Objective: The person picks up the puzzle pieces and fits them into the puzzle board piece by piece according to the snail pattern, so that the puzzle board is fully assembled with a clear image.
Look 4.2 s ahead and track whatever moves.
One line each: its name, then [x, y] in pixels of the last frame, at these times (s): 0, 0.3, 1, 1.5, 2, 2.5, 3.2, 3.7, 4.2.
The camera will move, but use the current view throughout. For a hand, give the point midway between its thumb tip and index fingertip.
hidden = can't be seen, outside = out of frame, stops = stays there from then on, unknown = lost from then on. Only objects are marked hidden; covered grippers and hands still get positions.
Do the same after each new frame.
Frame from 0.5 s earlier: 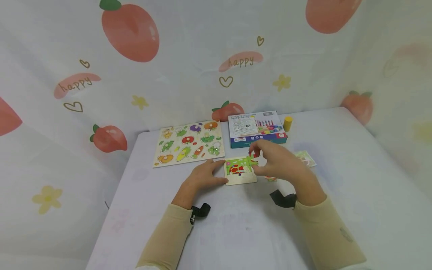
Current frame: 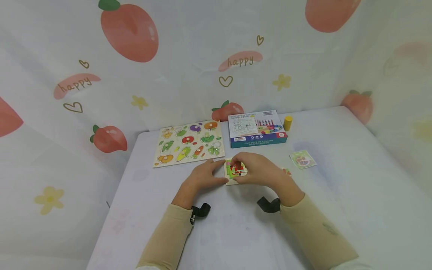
right hand: [232, 174] [229, 178] [229, 179] [230, 181] [230, 181] [235, 172] [258, 166] [272, 170] [273, 180]

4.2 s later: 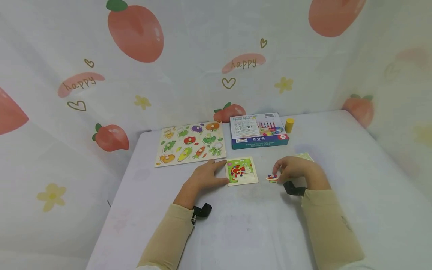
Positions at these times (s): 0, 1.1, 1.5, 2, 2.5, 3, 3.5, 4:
red and purple snail shell puzzle piece: [273, 178] [274, 168] [277, 160] [274, 156] [261, 158] [246, 167] [243, 171] [241, 175]
right hand: [275, 181] [275, 173] [278, 166] [276, 161] [263, 163] [248, 171] [244, 175] [242, 179]

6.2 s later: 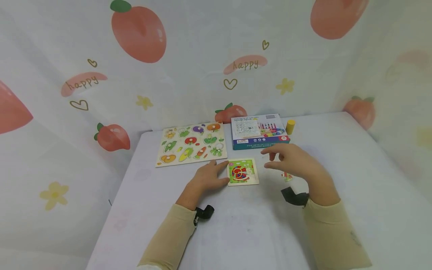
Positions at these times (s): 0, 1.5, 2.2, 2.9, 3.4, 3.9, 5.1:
red and green snail head puzzle piece: [287, 176] [286, 176] [286, 171] [285, 160] [278, 159] [267, 163] [251, 176]
right hand: [262, 162] [289, 178] [288, 176] [286, 164] [280, 162] [269, 167] [252, 179]

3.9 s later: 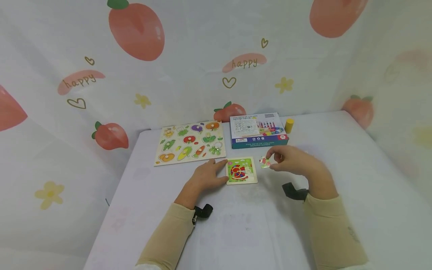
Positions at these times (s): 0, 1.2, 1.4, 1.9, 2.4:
red and green snail head puzzle piece: [265, 162] [250, 175] stops
right hand: [267, 166] [251, 178] stops

